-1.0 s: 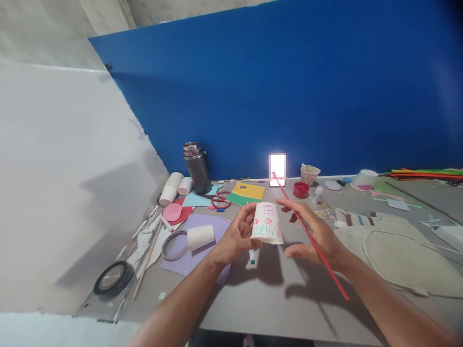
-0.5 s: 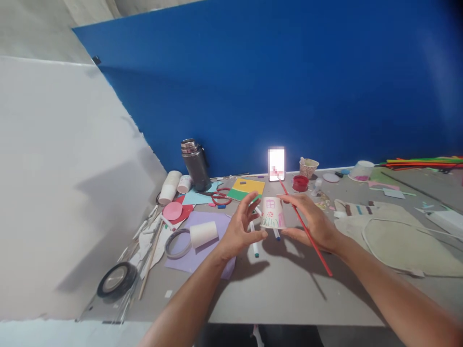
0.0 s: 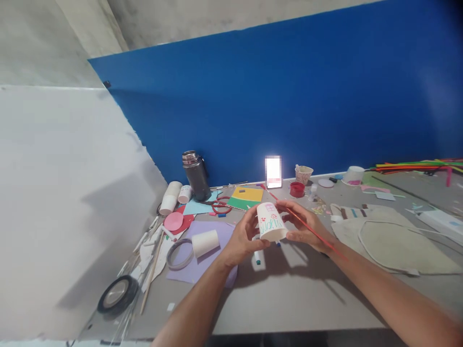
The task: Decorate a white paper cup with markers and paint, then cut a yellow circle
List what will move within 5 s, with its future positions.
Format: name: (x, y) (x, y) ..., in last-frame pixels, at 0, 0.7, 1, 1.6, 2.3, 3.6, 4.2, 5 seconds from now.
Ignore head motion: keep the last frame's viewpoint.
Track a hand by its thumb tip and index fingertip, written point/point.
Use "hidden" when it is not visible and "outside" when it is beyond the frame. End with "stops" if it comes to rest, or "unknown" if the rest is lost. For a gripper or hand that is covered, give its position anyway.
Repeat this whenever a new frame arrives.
decorated white paper cup: (271, 222) (256, 215) (258, 217) (278, 217) (275, 224) (256, 211) (256, 223) (260, 230)
long red paintbrush: (298, 218) (300, 231) (296, 227) (296, 213) (301, 229) (341, 199) (317, 210) (318, 212)
left hand: (272, 245)/(264, 204) (253, 228)/(253, 202) (262, 231)/(253, 204) (275, 246)/(263, 202) (277, 251)/(265, 206) (256, 225)/(249, 199) (256, 238)/(252, 211) (258, 244)/(258, 215)
right hand: (285, 234)/(276, 204) (284, 217)/(272, 211) (282, 226)/(274, 200) (288, 236)/(273, 201) (283, 246)/(272, 206) (317, 196)/(313, 195) (303, 210)/(299, 214) (300, 215)/(296, 218)

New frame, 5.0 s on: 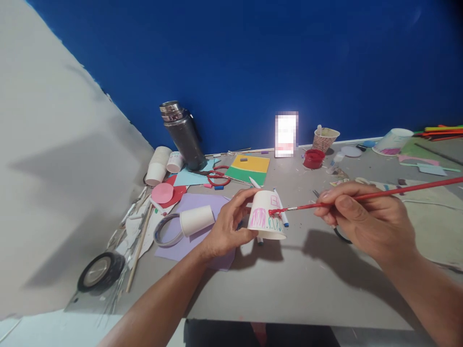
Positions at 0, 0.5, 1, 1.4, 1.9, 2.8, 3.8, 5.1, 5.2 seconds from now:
long red paintbrush: (369, 197) (374, 196) (377, 193) (379, 191) (387, 187) (402, 175) (397, 200) stops
right hand: (334, 198)/(324, 201) (333, 199)/(324, 203) (342, 197)/(330, 202) (340, 196)/(329, 201) (336, 195)/(323, 201) (365, 172)/(351, 182) (344, 202)/(333, 203) (341, 203)/(328, 204) (338, 204)/(326, 205)

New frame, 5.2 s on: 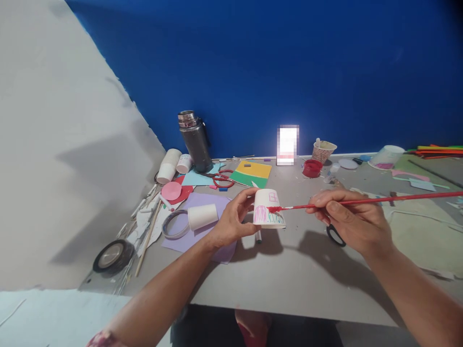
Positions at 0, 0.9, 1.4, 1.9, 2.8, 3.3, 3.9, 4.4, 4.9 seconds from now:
decorated white paper cup: (268, 208) (269, 209) (270, 210) (265, 201) (273, 214) (262, 200) (264, 204) stops
long red paintbrush: (369, 200) (378, 197) (379, 200) (397, 205) (351, 247) (412, 207) (405, 214) stops
left hand: (264, 229)/(264, 193) (265, 230)/(266, 194) (264, 231)/(266, 194) (262, 223)/(257, 183) (266, 235)/(268, 194) (259, 221)/(255, 186) (261, 226)/(260, 190) stops
right hand: (326, 204)/(317, 205) (336, 199)/(326, 201) (332, 203)/(322, 203) (319, 195)/(315, 183) (290, 224)/(286, 196) (336, 204)/(324, 197) (328, 208)/(313, 211) stops

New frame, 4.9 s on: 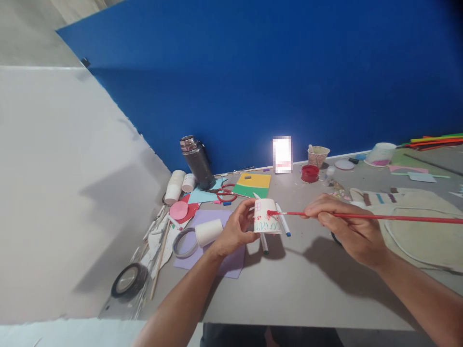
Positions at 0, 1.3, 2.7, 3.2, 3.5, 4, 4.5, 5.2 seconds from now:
decorated white paper cup: (266, 216) (266, 215) hidden hidden hidden (251, 267) (262, 329) (285, 332)
long red paintbrush: (367, 217) (372, 210) (324, 118) (310, 138) (305, 138) stops
right hand: (322, 213)/(308, 216) (327, 207)/(313, 210) (303, 138)/(307, 140) (303, 152)/(306, 147) (305, 143)/(308, 140) outside/(266, 233) outside/(260, 304) outside/(286, 274)

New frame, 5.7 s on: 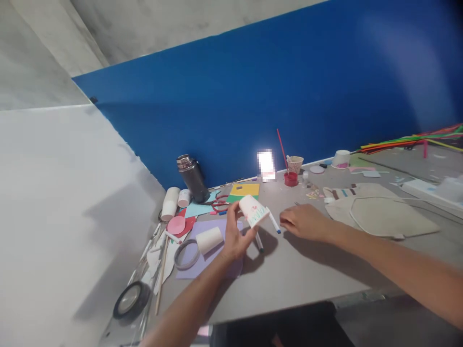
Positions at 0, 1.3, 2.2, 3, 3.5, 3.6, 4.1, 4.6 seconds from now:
decorated white paper cup: (253, 210) (273, 232) (249, 202) (246, 208) (242, 204) (237, 200) (271, 224) (273, 222)
white marker with blue end: (274, 222) (274, 222) (281, 210) (281, 185) (271, 201) (273, 203) (282, 190) (283, 191)
left hand: (256, 226)/(244, 202) (270, 256)/(265, 217) (251, 214)/(236, 194) (243, 218)/(243, 204) (239, 211)/(231, 197) (239, 210)/(228, 196) (268, 239)/(274, 220) (246, 211)/(250, 213)
right hand: (284, 221)/(286, 227) (280, 227)/(277, 223) (285, 218)/(278, 211) (288, 178)/(279, 184) (277, 213)/(265, 204) (278, 213)/(266, 204) (283, 193)/(276, 188) (281, 193)/(275, 189)

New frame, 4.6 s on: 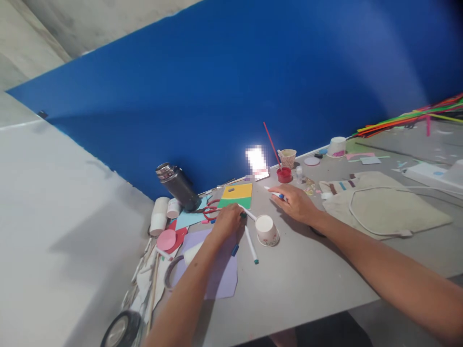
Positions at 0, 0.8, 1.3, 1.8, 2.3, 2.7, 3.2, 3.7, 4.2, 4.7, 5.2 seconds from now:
decorated white paper cup: (267, 230) (267, 230) (267, 230) (267, 230) (266, 230) (261, 209) (262, 207) (262, 230) (269, 299) (234, 237) (242, 221)
white marker with blue end: (275, 193) (266, 198) (267, 202) (266, 202) (267, 205) (267, 201) (261, 204) (253, 208) stops
white marker with green end: (251, 245) (251, 245) (251, 245) (251, 245) (251, 245) (251, 245) (251, 245) (251, 245) (251, 245) (256, 257) (292, 180)
small teal marker cap: (243, 215) (248, 210) (251, 210) (250, 208) (261, 200) (263, 198) (260, 198) stops
left hand: (239, 217)/(244, 219) (247, 212)/(248, 211) (248, 211)/(250, 210) (249, 211)/(254, 210) (269, 254)/(272, 230) (257, 230)/(259, 203) (269, 222)/(251, 192) (264, 256)/(240, 210) (262, 330)/(242, 268) (228, 259)/(214, 226) (240, 239)/(226, 211)
right hand: (273, 196)/(267, 192) (270, 193)/(266, 197) (267, 199)/(264, 201) (267, 205)/(263, 205) (265, 206)/(263, 202) (272, 207)/(265, 206) (276, 209)/(264, 194) (274, 244)/(252, 208) (287, 268)/(269, 253) (254, 246)/(253, 252) (280, 182)/(277, 187)

